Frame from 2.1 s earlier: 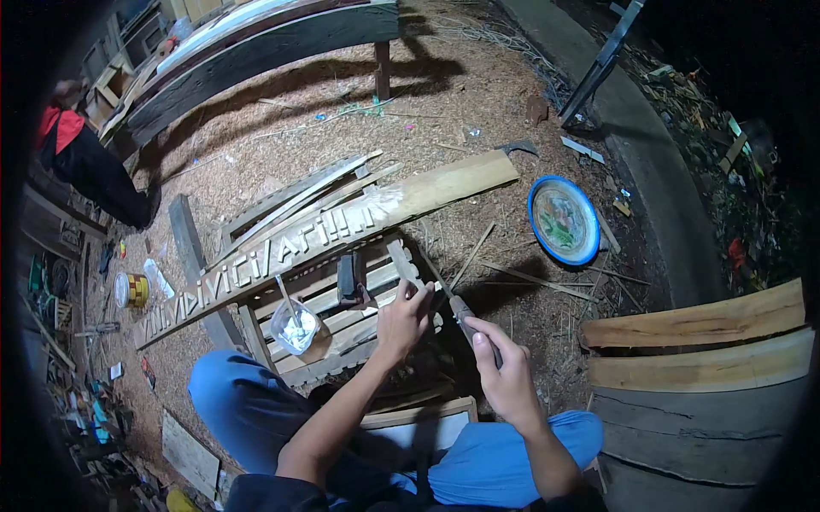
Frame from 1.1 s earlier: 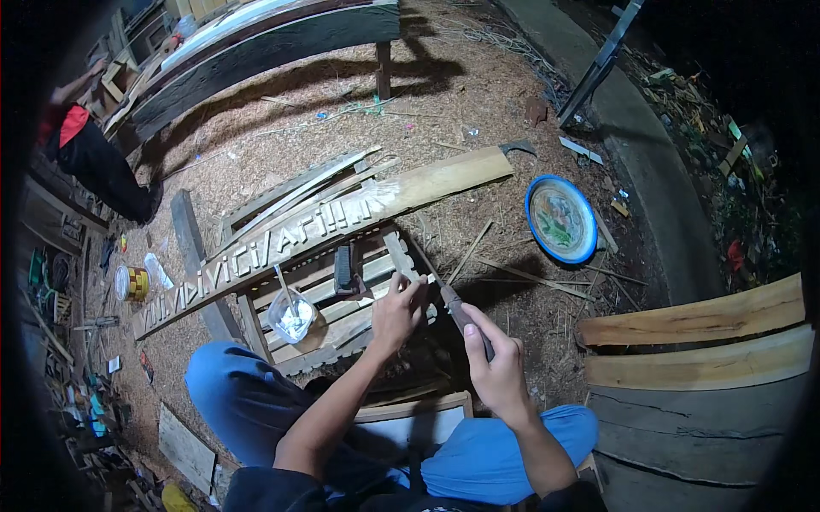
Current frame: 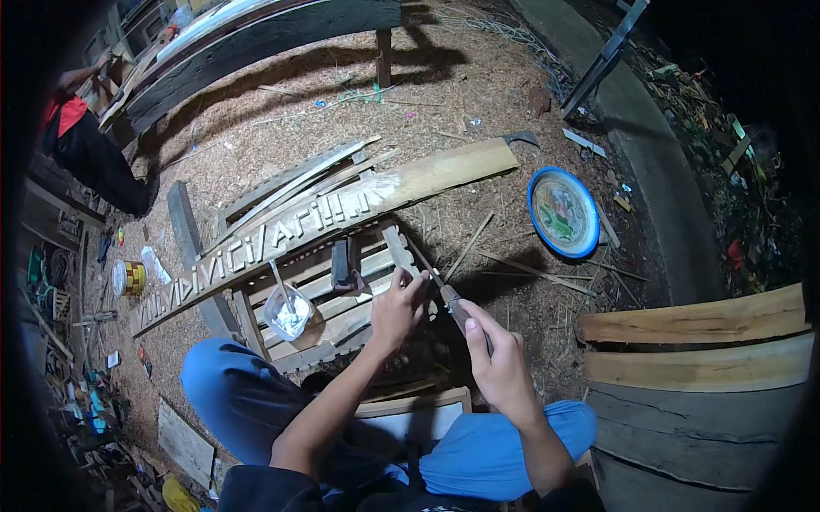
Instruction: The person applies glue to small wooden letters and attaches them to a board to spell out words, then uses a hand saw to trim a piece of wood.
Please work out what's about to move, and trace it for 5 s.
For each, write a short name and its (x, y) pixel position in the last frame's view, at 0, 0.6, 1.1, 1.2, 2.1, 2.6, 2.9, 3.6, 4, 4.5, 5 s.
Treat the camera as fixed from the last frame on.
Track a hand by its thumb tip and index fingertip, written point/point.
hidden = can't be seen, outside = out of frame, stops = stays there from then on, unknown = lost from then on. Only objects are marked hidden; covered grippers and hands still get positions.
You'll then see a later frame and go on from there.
hand saw with wooden handle: (447, 293) (447, 301) (439, 294) (451, 287) (442, 286) (443, 283) (439, 278) (451, 293) (441, 284) (444, 288) (447, 289)
right hand: (471, 322)/(466, 300) (469, 332)/(467, 308) (466, 319)/(459, 299) (469, 311)/(462, 295) (463, 318)/(456, 301) (459, 313)/(455, 295) (458, 309)/(454, 296) (482, 347)/(495, 286) (476, 324)/(475, 292) (475, 316)/(477, 278) (474, 322)/(471, 293)

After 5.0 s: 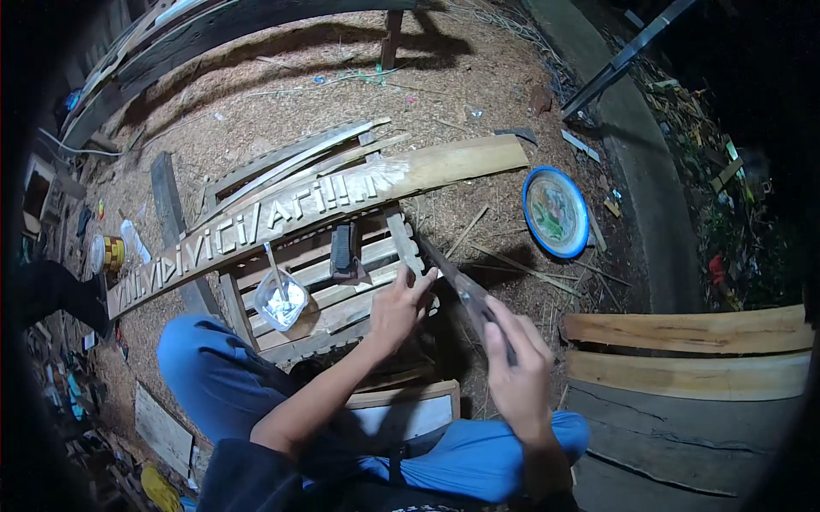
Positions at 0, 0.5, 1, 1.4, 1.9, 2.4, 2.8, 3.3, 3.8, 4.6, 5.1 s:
hand saw with wooden handle: (465, 287) (471, 287) (471, 283) (459, 280) (476, 291) (472, 293) (463, 282) (478, 295) (506, 272) (432, 305) (439, 308)
left hand: (427, 297)/(435, 268) (430, 299)/(440, 270) (434, 294)/(436, 270) (432, 293)/(436, 269) (433, 288)/(436, 269) (433, 288)/(434, 272) (435, 289)/(436, 273) (433, 287)/(434, 271) (428, 293)/(440, 267) (411, 287)/(418, 268) (410, 290)/(417, 273)
right hand: (490, 322)/(490, 293) (500, 320)/(499, 299) (499, 321)/(499, 300) (480, 317)/(478, 296) (496, 323)/(497, 303) (491, 324)/(490, 303) (484, 315)/(484, 293) (502, 330)/(503, 308) (527, 312)/(536, 292) (421, 376)/(435, 341) (438, 353)/(453, 320)

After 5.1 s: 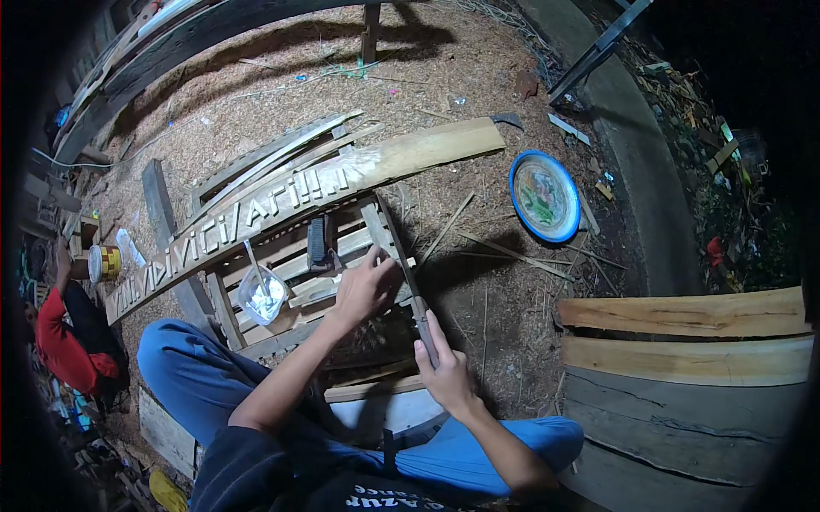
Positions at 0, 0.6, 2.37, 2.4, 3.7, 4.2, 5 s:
hand saw with wooden handle: (416, 297) (420, 297) (430, 293) (430, 292) (425, 293) (442, 342) (431, 278)
left hand: (389, 280)/(394, 263) (403, 272)/(402, 259) stops
right hand: (417, 343)/(431, 309) (426, 334)/(436, 304) (440, 331)/(445, 307) (441, 330)/(445, 307) (437, 328)/(439, 306) (458, 378)/(458, 357) (450, 307)/(446, 290)

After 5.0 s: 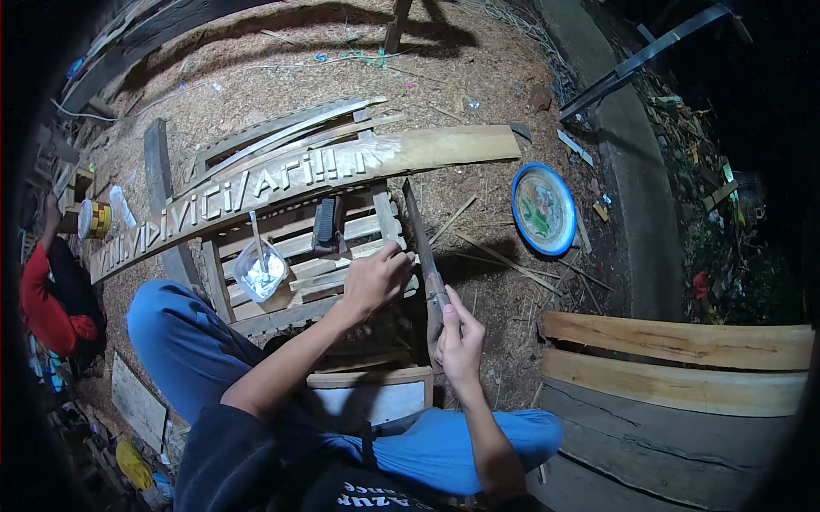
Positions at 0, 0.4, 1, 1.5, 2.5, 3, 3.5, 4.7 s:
hand saw with wooden handle: (430, 273) (428, 267) (423, 266) (441, 324) (429, 261) (432, 258) (425, 253) (426, 271)
right hand: (448, 304)/(444, 287) (445, 299)/(443, 282) (435, 296)/(435, 278) (458, 362)/(455, 341) (448, 285)/(439, 270) (448, 282)/(442, 271) (442, 276)/(436, 264) (441, 302)/(436, 285)

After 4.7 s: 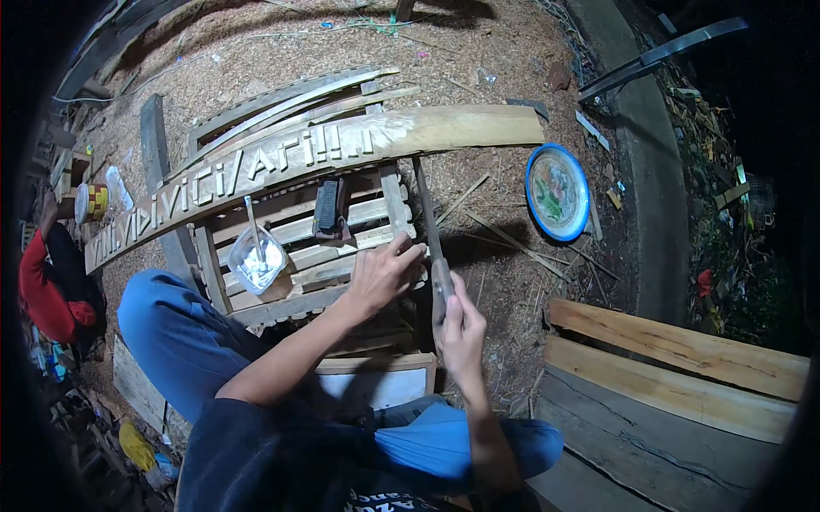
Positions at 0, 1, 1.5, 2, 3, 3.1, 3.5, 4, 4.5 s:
hand saw with wooden handle: (438, 260) (463, 276) (447, 251) (433, 241) (457, 307) (468, 302) (465, 268) (444, 239) (437, 238)
left hand: (411, 267)/(424, 244) (418, 255)/(422, 240) (423, 258)/(425, 241) (417, 258)/(424, 239) (421, 252)/(421, 239) (420, 251)/(421, 238) (421, 251)/(421, 238) (424, 252)/(425, 238) (421, 259)/(425, 238)
right hand: (453, 296)/(448, 274) (475, 317)/(476, 291) (462, 282)/(461, 260) (446, 274)/(450, 250) (469, 352)/(474, 323) (479, 351)/(484, 319) (476, 309)/(479, 282) (459, 270)/(454, 249) (448, 269)/(448, 248)

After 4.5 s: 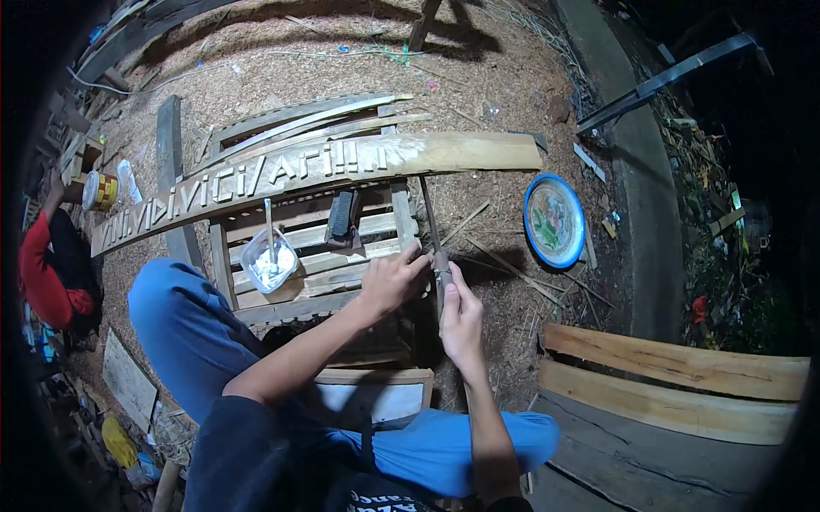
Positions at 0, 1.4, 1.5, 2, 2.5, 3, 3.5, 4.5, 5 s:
hand saw with wooden handle: (439, 253) (447, 270) (450, 269) (443, 260) (443, 270) (481, 317) (485, 276) (440, 256) (445, 281)
right hand: (449, 281)/(449, 264) (461, 304)/(461, 284) (461, 299)/(462, 279) (454, 290)/(454, 270) (455, 304)/(453, 282) (493, 364)/(492, 338) (485, 313)/(492, 289) (452, 280)/(451, 262) (455, 312)/(454, 293)

